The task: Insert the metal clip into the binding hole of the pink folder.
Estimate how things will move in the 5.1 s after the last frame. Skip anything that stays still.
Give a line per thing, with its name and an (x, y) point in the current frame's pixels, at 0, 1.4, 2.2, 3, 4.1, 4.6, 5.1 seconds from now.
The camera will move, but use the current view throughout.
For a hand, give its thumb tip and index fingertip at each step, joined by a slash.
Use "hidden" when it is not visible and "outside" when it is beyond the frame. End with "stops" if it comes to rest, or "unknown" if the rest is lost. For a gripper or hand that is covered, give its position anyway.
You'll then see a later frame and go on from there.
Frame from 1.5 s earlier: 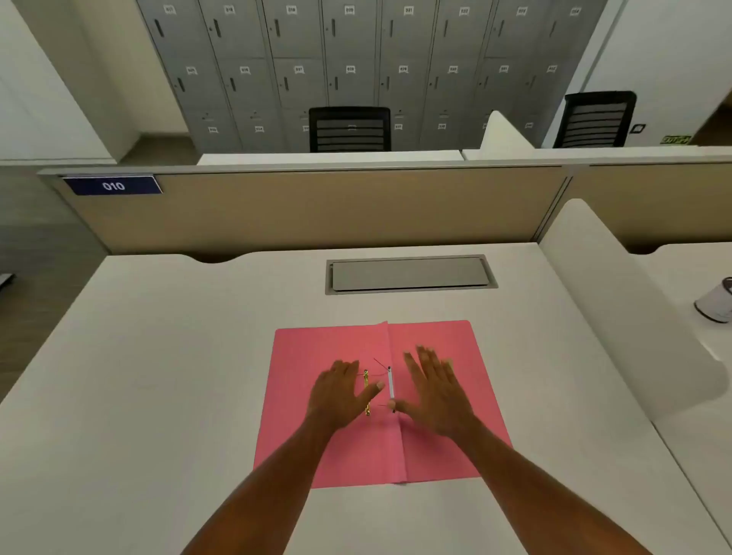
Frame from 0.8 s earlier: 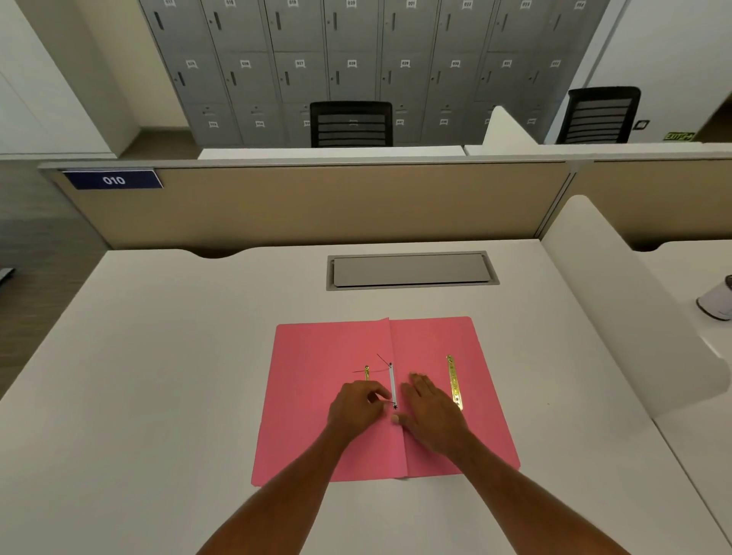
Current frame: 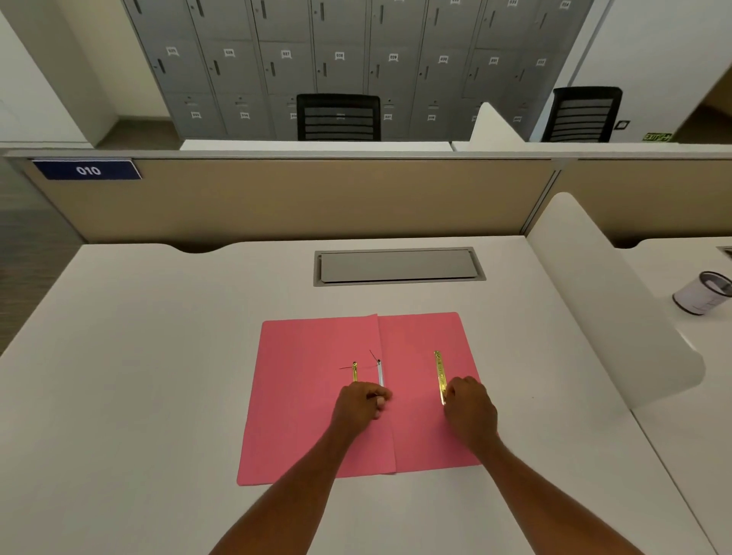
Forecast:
flat gold metal clip bar: (440, 377) (440, 377) (443, 378) (434, 384) (374, 375) stops
left hand: (371, 404)/(384, 400) (369, 407)/(376, 399) (371, 407)/(376, 397) (353, 414)/(363, 396) (376, 409)/(382, 400) stops
right hand: (454, 393)/(454, 395) (454, 398)/(454, 398) (453, 398)/(458, 400) (438, 405)/(447, 410) (383, 402)/(381, 395) stops

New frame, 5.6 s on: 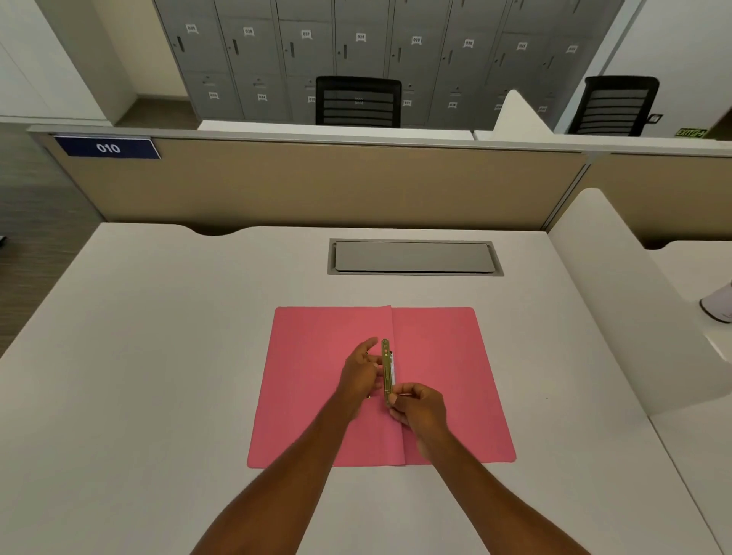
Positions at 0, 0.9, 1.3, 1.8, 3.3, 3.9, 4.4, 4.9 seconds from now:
left hand: (371, 372)/(377, 343) (377, 378)/(390, 357) (380, 368)/(387, 355) (382, 362)/(361, 333) (391, 374)/(360, 333) stops
right hand: (392, 401)/(392, 395) (391, 404)/(392, 397) (394, 403)/(394, 395) (400, 398)/(396, 383) (394, 396)/(395, 398) (404, 400)/(399, 403) (388, 402)/(402, 414) (410, 346)/(397, 344)

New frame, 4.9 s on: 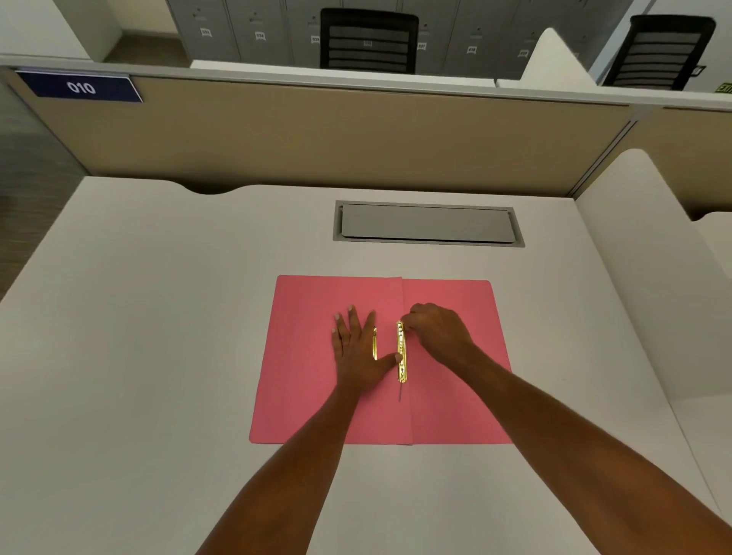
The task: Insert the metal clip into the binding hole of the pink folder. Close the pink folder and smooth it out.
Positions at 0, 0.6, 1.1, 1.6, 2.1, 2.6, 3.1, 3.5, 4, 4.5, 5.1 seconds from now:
pink folder: (389, 358) (389, 358) (389, 358) (389, 358) (389, 358) (389, 358) (389, 358) (390, 360) (397, 357) (439, 355) (455, 356)
left hand: (403, 352)/(371, 309) (398, 349)/(396, 320) (396, 350)/(394, 323) (397, 350)/(393, 322) (342, 364)/(346, 339) (283, 362)/(270, 354) (267, 352)/(271, 360) (262, 345)/(268, 359) (274, 285)/(315, 306) (417, 346)/(428, 341) (440, 418)/(423, 380)
right hand: (421, 323)/(406, 321) (408, 315)/(405, 313) (408, 314)/(411, 307) (400, 352)/(402, 322) (393, 374)/(406, 334) (393, 375)/(406, 336) (392, 376)/(406, 337) (393, 376)/(406, 338) (392, 375)/(408, 333) (465, 334)/(431, 335) (486, 372)/(505, 343)

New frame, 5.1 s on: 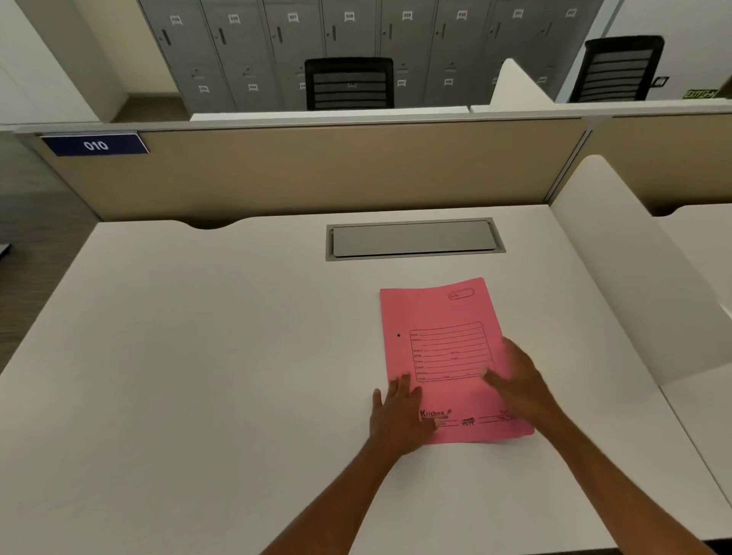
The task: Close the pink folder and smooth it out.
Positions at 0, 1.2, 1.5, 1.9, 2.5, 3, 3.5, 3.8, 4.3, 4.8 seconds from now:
pink folder: (451, 360) (450, 361) (437, 343) (383, 316) (333, 303) (307, 285) (299, 275) (299, 266) (297, 258) (291, 255)
left hand: (437, 416)/(419, 382) (418, 419)/(410, 396) (395, 405)/(392, 380) (343, 381)/(338, 359) (288, 362)/(280, 350) (258, 337)/(253, 328) (251, 316)/(246, 314) (250, 307)/(248, 315) (247, 305)/(237, 304) (244, 292)/(238, 300)
right hand: (476, 368)/(494, 341) (444, 416)/(472, 369) (438, 396)/(473, 358) (437, 372)/(441, 361) (384, 359)/(384, 356) (354, 334)/(356, 333) (338, 314)/(345, 317) (338, 305)/(343, 308) (343, 304)/(347, 296) (348, 287)/(359, 285)

